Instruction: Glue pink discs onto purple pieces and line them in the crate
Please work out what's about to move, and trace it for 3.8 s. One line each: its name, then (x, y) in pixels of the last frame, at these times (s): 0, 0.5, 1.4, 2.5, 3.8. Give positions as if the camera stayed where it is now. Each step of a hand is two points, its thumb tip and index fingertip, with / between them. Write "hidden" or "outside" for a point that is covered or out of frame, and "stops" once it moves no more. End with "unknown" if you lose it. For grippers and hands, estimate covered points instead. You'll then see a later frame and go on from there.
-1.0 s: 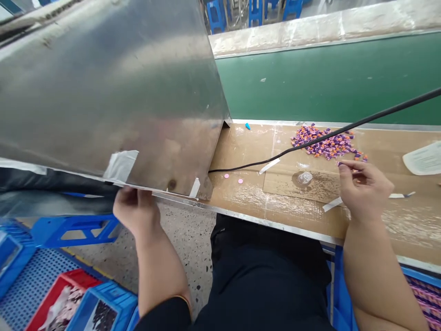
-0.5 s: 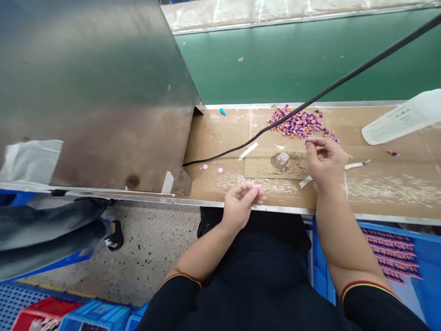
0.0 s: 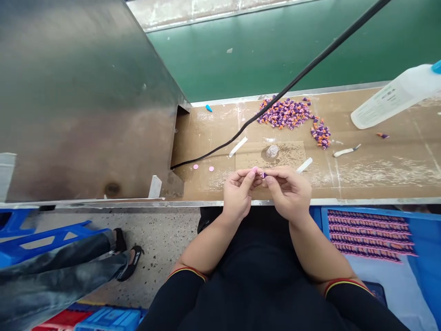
small pink disc: (256, 170) (254, 174) (251, 175) (253, 178) (308, 176)
small purple and orange piece: (263, 175) (254, 181) (252, 178) (254, 180) (309, 175)
left hand: (256, 171)/(255, 172) (251, 171)/(251, 173) (248, 175)/(248, 174) (252, 180)/(255, 177) (248, 179)/(251, 176)
right hand: (267, 177)/(261, 175) (260, 181)/(254, 182) (255, 178)/(248, 176) (256, 180)/(251, 178) (313, 176)/(304, 169)

